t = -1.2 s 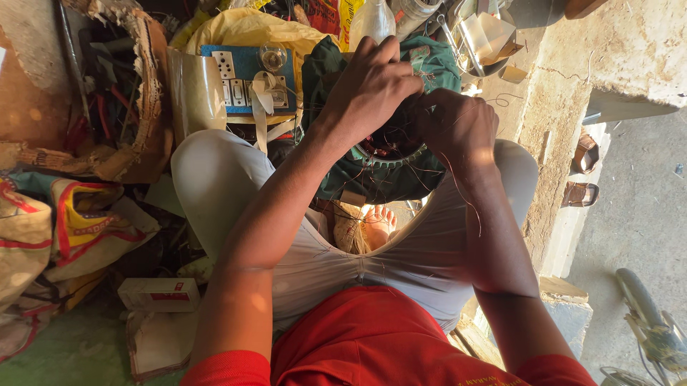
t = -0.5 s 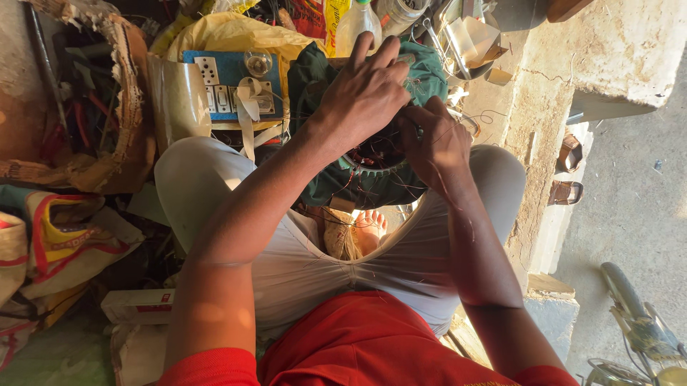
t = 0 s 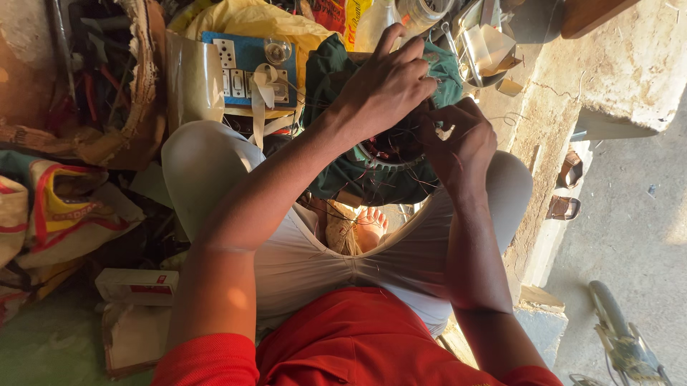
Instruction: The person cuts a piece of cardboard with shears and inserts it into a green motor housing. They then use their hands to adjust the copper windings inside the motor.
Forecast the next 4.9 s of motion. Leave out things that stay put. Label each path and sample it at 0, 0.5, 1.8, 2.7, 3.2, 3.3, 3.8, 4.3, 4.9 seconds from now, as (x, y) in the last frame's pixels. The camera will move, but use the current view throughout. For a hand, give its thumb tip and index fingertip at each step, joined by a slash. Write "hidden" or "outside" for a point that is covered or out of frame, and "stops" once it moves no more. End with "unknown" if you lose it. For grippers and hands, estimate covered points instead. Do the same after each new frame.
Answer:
brown cardboard strip: hidden hidden (442, 108) (504, 95) (452, 70) (449, 69) (445, 68) (428, 74) (439, 92)
left hand: (422, 84)/(412, 86) (426, 90)/(416, 93) (413, 100)/(400, 107) (404, 102)/(404, 113) (400, 108)/(408, 111) (413, 100)/(409, 109) (407, 99)/(402, 107) (394, 101)/(400, 105) (402, 103)/(397, 109)
right hand: (424, 120)/(430, 117) (425, 120)/(429, 118) (443, 119)/(442, 128) (489, 116)/(496, 113) (444, 112)/(451, 125) (442, 114)/(450, 124) (431, 119)/(438, 125) (420, 119)/(427, 122) (409, 126)/(418, 123)

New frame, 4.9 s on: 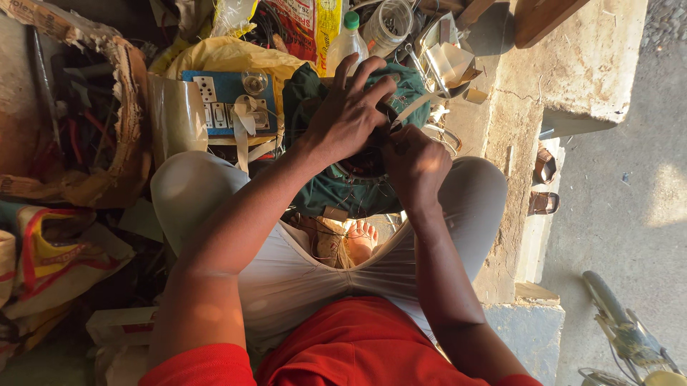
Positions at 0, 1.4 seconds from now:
left hand: (378, 120)/(374, 126) (392, 112)/(384, 116)

